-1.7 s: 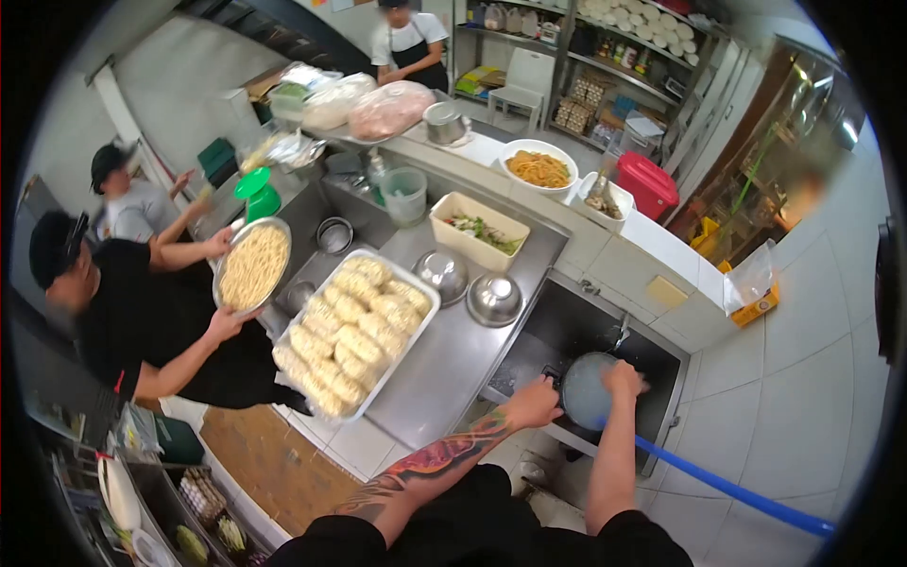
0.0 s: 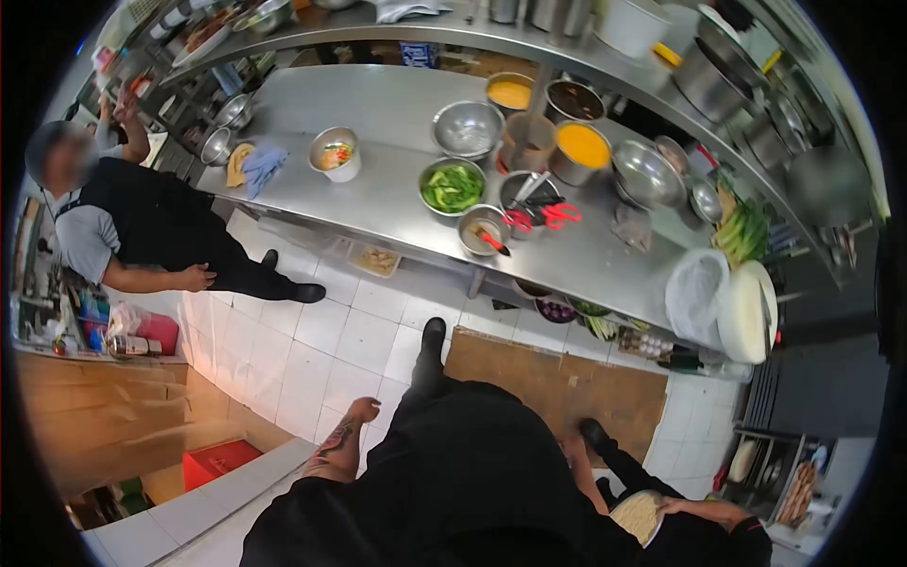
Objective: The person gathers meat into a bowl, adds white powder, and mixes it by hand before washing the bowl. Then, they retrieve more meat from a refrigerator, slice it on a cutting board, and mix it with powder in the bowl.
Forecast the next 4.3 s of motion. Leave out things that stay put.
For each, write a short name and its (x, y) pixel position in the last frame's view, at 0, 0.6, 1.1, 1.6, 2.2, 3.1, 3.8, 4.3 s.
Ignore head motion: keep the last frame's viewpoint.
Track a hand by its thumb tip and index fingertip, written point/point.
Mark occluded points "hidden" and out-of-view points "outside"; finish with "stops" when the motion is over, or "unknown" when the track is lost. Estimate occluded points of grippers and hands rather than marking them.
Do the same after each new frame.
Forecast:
steel bowl of chopped chili and garlic nested in a white tub: (335, 153) (337, 158) (338, 115) (338, 115) (346, 123) (345, 146) stops
crumpled light blue cloth: (264, 164) (264, 164) (264, 164) (271, 153) (284, 153) (291, 149) stops
left hand: (377, 403)/(379, 398) (323, 162)/(333, 167) (322, 141)/(329, 146) (282, 149)/(280, 137) (288, 138)/(278, 131) (140, 47)/(158, 44) (166, 39)/(174, 35) (206, 146)/(199, 146)
right hand: (558, 439)/(555, 433) (533, 372)/(529, 376) (519, 423)/(513, 424) (416, 301)/(421, 299) (355, 126)/(362, 129) (323, 295)/(327, 299) (173, 41)/(174, 28) (243, 191)/(246, 181)

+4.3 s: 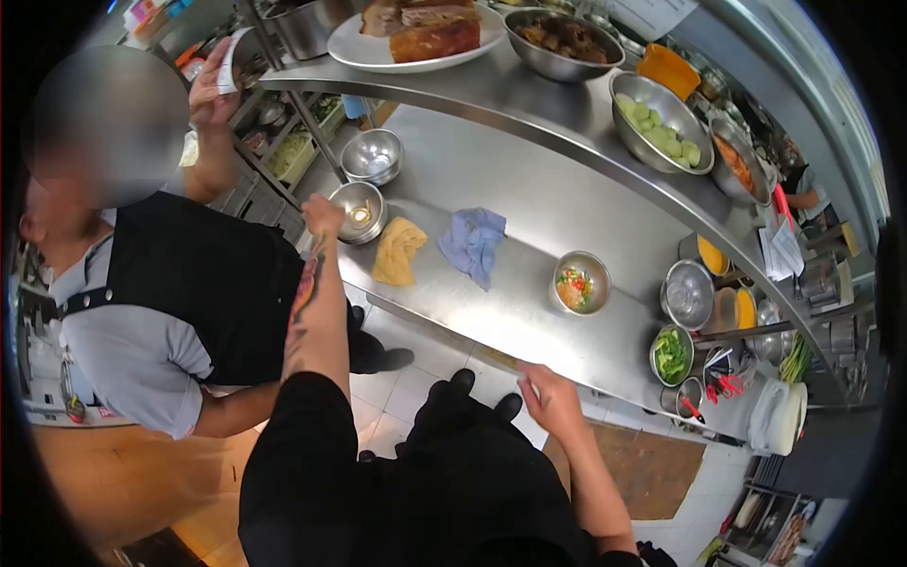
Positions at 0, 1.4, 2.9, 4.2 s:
small steel bowl: (356, 211) (479, 412) (505, 386) (490, 368)
left hand: (330, 201)/(317, 197) (483, 424)/(466, 418) (494, 393)/(486, 388) (477, 371)/(477, 362)
right hand: (527, 378)/(527, 362) (532, 414)/(531, 415) (512, 350)/(515, 345) (506, 349)/(506, 340)

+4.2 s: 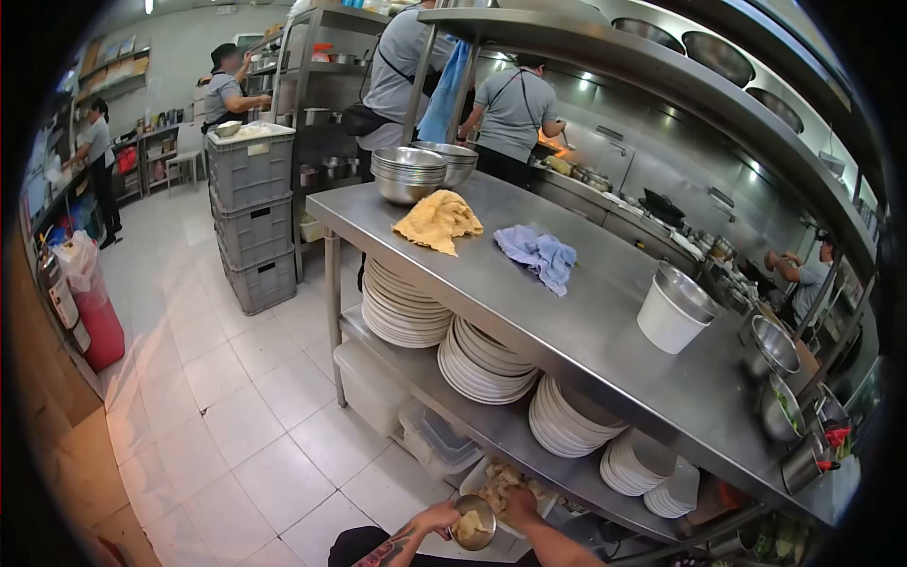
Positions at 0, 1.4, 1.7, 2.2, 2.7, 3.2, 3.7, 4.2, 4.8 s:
left hand: (457, 514)/(456, 507) (465, 515)/(465, 502) (469, 516)/(467, 503) (468, 516)/(466, 505) (472, 520)/(472, 510) stops
right hand: (505, 495)/(506, 486) (502, 511)/(509, 500) (507, 517)/(510, 503) (505, 509)/(508, 503) (539, 499)/(534, 495) (525, 482)/(533, 473) (503, 477)/(510, 463) (512, 481)/(510, 475) (518, 462)/(523, 448)

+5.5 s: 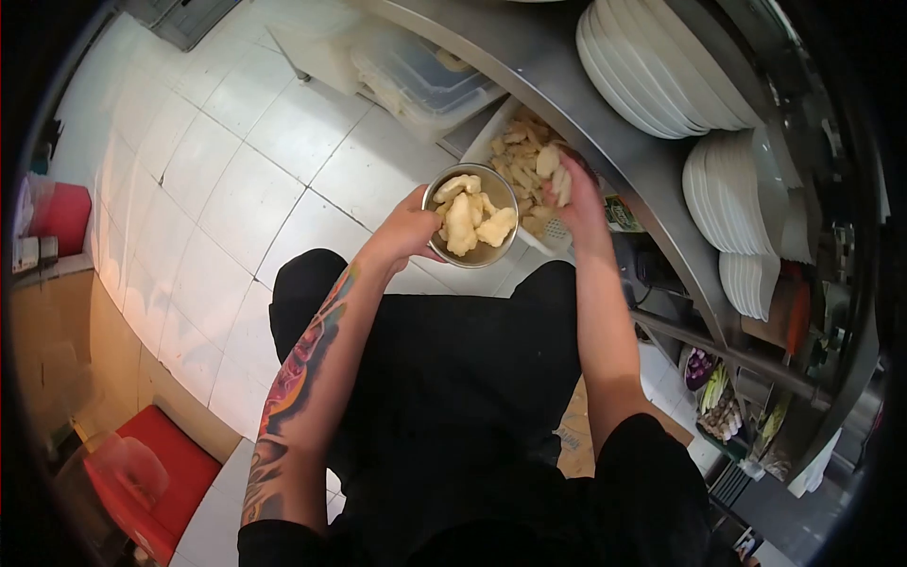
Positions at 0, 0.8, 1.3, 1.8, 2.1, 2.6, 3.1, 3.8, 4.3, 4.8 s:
small steel bowl: (471, 215) (765, 566) hidden (849, 383) hidden hidden hidden hidden hidden hidden
pale yellow food pieces: (471, 217) outside hidden (849, 382) hidden hidden hidden hidden hidden hidden
right hand: (560, 151)/(552, 146) (785, 494)/(780, 491) unknown

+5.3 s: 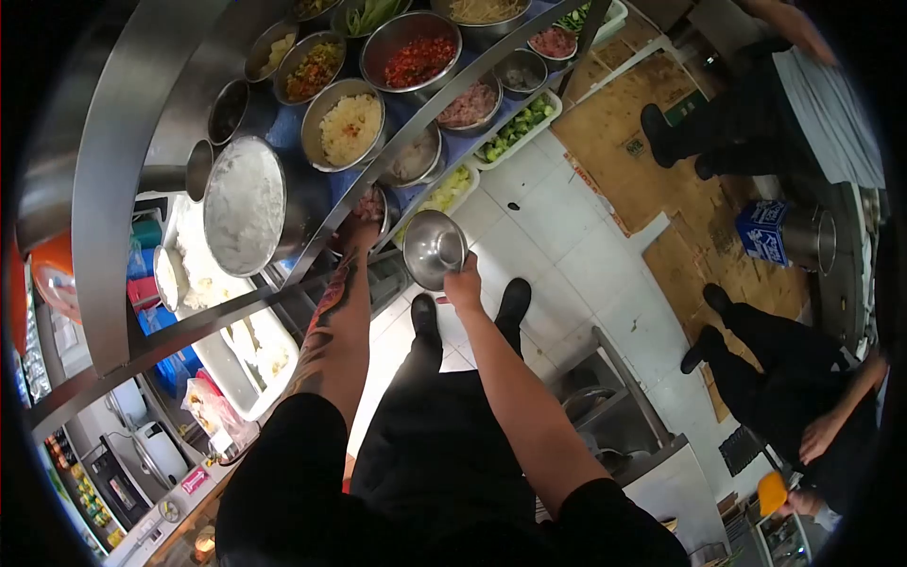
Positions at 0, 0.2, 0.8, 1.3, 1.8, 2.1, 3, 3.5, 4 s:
steel mixing bowl: (434, 249) (423, 244) (418, 234) (420, 240) (426, 232) (450, 243) (417, 290) hidden hidden
portion of raw pink meat slices: (367, 208) (367, 213) (424, 227) (426, 232) (434, 229) (452, 241) (424, 291) hidden hidden
left hand: (372, 215)/(361, 206) (377, 217)/(370, 208) (382, 191)/(372, 188) (383, 195)/(383, 192) (420, 232)/(423, 222) (413, 212)/(412, 197) (387, 328)/(398, 282) unknown
right hand: (450, 270)/(458, 249) (440, 264)/(453, 237) (427, 260)/(445, 225) (427, 263)/(444, 233) (434, 260)/(451, 229) (459, 268)/(466, 242) (480, 273)/(464, 263) unknown

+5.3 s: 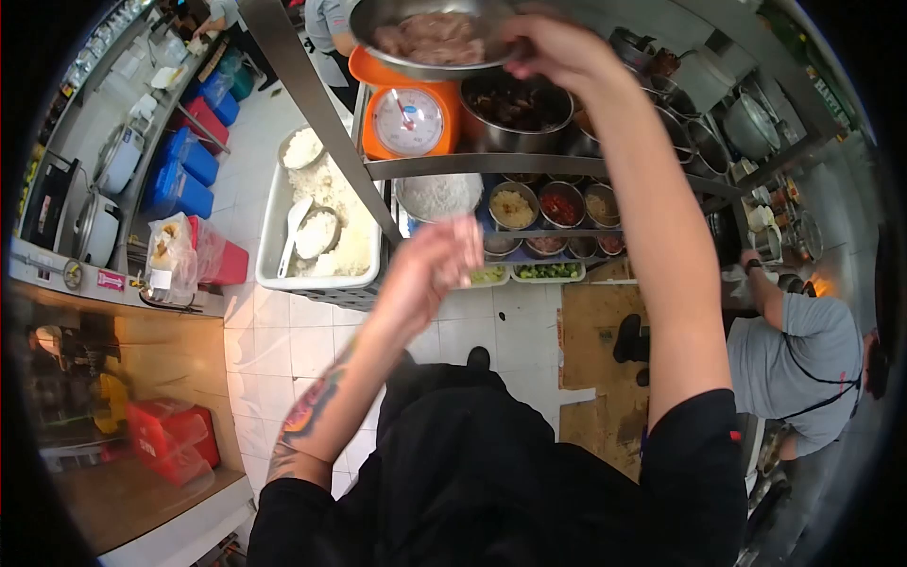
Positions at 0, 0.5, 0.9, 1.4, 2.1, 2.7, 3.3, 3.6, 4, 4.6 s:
steel mixing bowl: (435, 31) (562, 307) (493, 281) (492, 261) (350, 277) (238, 108) (240, 88) (253, 73) (265, 181) (277, 421)
portion of raw pink meat slices: (431, 38) (554, 310) (490, 285) (490, 266) (347, 282) (236, 116) (238, 96) (251, 82) (262, 185) (282, 432)
translucent squeeze bottle: (371, 9) (371, 9) (371, 9) (371, 9) (371, 9) (324, 36) (327, 56) (406, 11) (379, 36) (379, 36)
left hand: (455, 231)/(468, 221) (447, 250)/(452, 244) (467, 201)/(471, 187) (463, 204)/(469, 194) (322, 250)/(319, 243) (216, 113)/(216, 120) (216, 94)/(215, 104) (225, 86)/(227, 96) (246, 160)/(248, 162) (284, 413)/(303, 432)
right hand: (506, 31)/(501, 30) (588, 327)/(588, 294) (514, 297)/(518, 273) (509, 277)/(516, 258) (359, 302)/(387, 280) (337, 45)/(348, 20) (354, 58)/(347, 36) (381, 27)/(439, 18) (258, 205)/(295, 181) (261, 425)/(291, 446)

